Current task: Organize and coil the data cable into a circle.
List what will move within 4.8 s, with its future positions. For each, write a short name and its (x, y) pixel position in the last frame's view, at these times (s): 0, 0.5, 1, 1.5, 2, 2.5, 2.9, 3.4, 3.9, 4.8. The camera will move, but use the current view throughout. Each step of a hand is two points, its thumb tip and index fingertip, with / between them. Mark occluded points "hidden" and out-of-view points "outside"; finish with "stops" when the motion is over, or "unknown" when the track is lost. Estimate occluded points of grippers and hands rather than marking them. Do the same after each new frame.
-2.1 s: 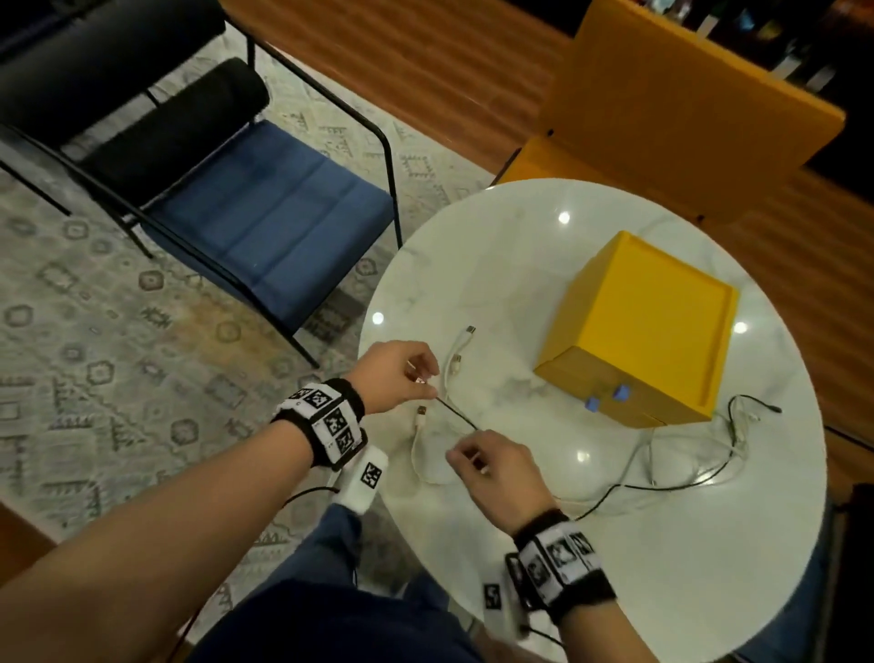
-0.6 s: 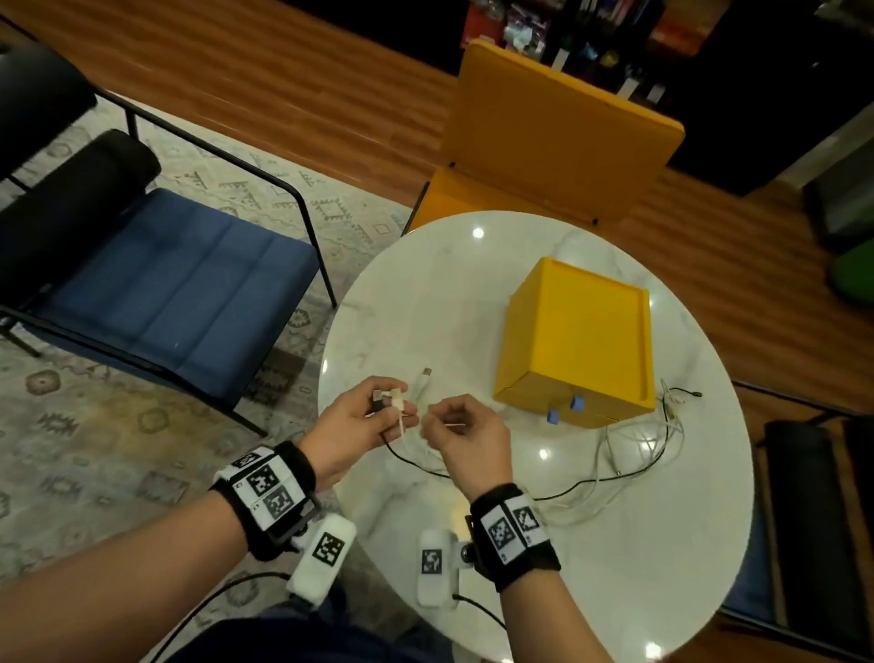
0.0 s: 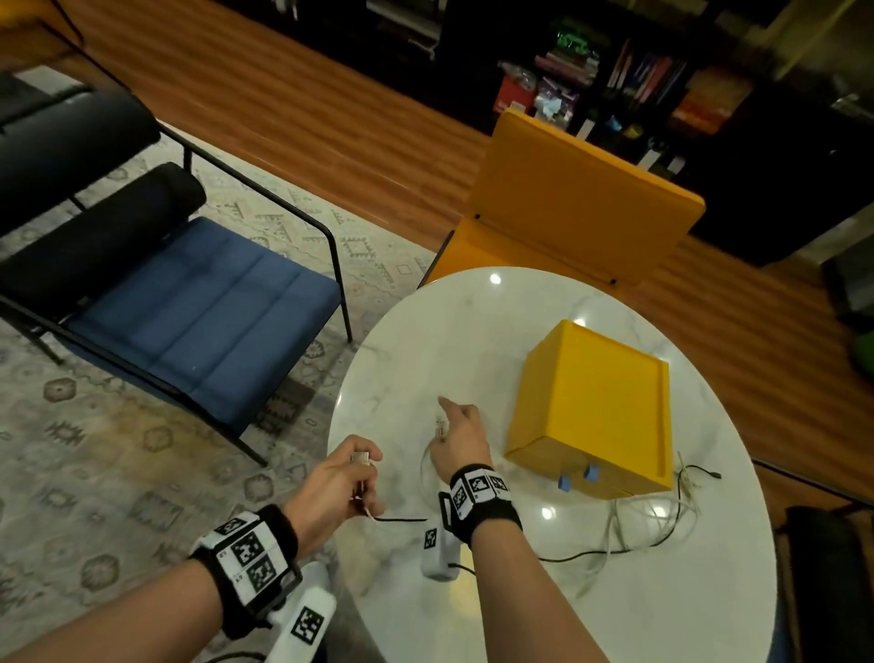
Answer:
bunch of white and black data cables: (567, 558) (584, 551) (538, 510) (593, 562) (589, 529) (670, 539) (806, 613) (812, 611) (789, 603) (701, 471)
left hand: (364, 475)/(380, 461) (380, 401)/(377, 430) (525, 353)/(550, 386) (605, 340)/(615, 386) (490, 288)/(529, 357) (505, 297)/(543, 343) (582, 339)/(625, 385) (623, 360)/(642, 392) (605, 372)/(625, 418) (664, 498)/(614, 524)
right hand: (446, 437)/(442, 401) (442, 456)/(441, 452) (535, 397)/(560, 372) (540, 470)/(538, 433) (549, 533)/(582, 554) (743, 535)/(750, 466) (629, 465)/(654, 450) (638, 448)/(640, 443) (620, 460)/(590, 475) (709, 477)/(703, 464)

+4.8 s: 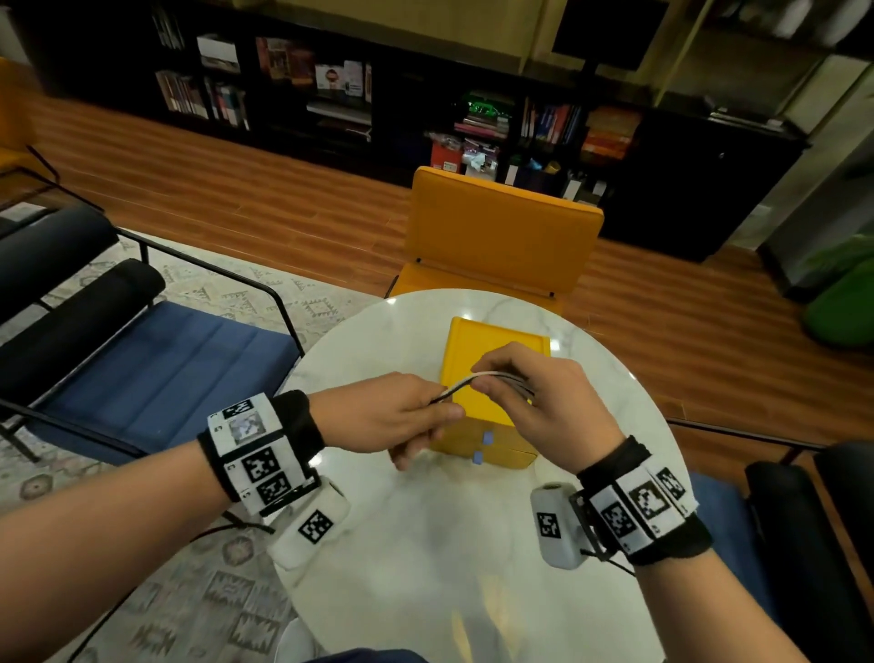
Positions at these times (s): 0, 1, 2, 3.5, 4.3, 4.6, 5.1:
bunch of white and black data cables: (481, 379) (423, 402) (463, 385) (459, 369) (413, 359) (454, 414) (461, 411)
left hand: (462, 407)/(433, 437) (382, 289)/(403, 318) (467, 335)/(476, 366) (497, 367)/(508, 360) (417, 284)/(417, 303) (497, 374)/(474, 398) (497, 411)/(496, 413)
right hand: (479, 379)/(477, 372) (438, 465)/(425, 425) (488, 327)/(467, 323) (481, 331)/(475, 335) (435, 473)/(424, 462) (487, 413)/(475, 409) (478, 371)/(512, 364)

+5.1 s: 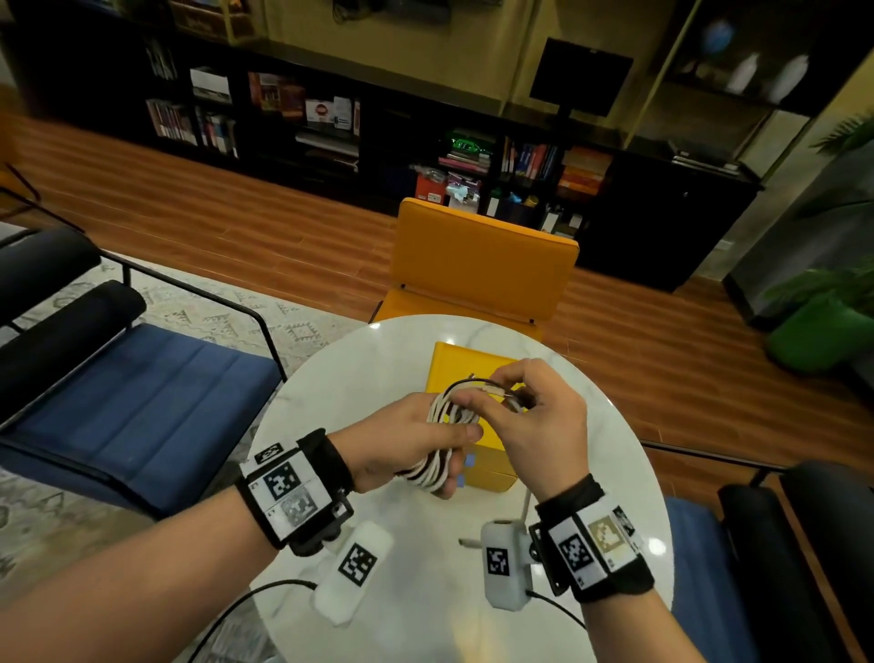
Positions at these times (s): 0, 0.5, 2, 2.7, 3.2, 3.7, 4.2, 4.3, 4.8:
bunch of white and black data cables: (444, 431) (418, 416) (447, 469) (447, 459) (448, 464) (445, 438) (444, 468) (442, 468) (418, 465)
left hand: (478, 430)/(477, 433) (439, 382)/(443, 398) (465, 465)/(478, 464) (466, 465)/(475, 461) (466, 486)/(474, 474) (467, 467)/(469, 457) (470, 471)/(485, 452) (474, 468)/(478, 459) (439, 497)/(440, 485)
right hand: (460, 392)/(491, 386) (476, 465)/(465, 451) (465, 465)/(464, 445) (479, 449)/(479, 440) (474, 439)/(479, 426) (473, 445)/(477, 384) (479, 419)/(475, 387) (477, 426)/(470, 400) (428, 461)/(451, 406)

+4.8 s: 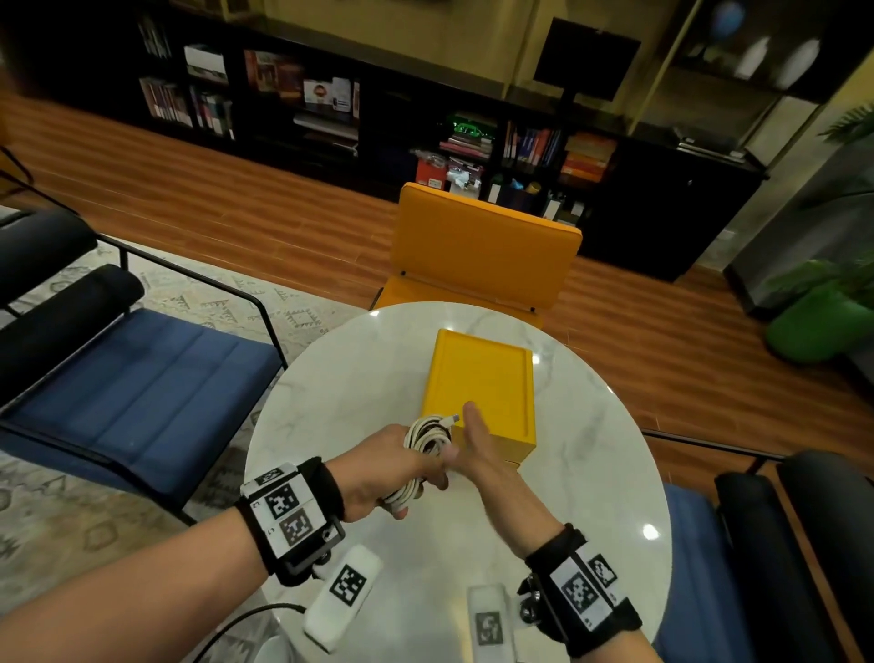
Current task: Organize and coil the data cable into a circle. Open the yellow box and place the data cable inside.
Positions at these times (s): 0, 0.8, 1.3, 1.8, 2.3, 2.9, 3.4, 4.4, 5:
bunch of white and black data cables: (423, 451) (470, 493) (470, 494) (447, 515) (472, 535) (563, 536) (556, 479) (448, 470) (464, 455)
left hand: (444, 483)/(445, 472) (464, 516)/(455, 476) (459, 510)/(447, 509) (435, 534)/(442, 510) (451, 550)/(469, 492) (483, 473)/(461, 492) (463, 487)/(461, 499) (445, 535)/(452, 536) (447, 527)/(453, 537)
right hand: (435, 448)/(457, 393) (484, 521)/(482, 498) (472, 497)/(469, 484) (453, 540)/(452, 485) (477, 556)/(469, 511) (537, 578)/(542, 542) (530, 538)/(532, 499) (445, 498)/(437, 472) (442, 514)/(439, 507)

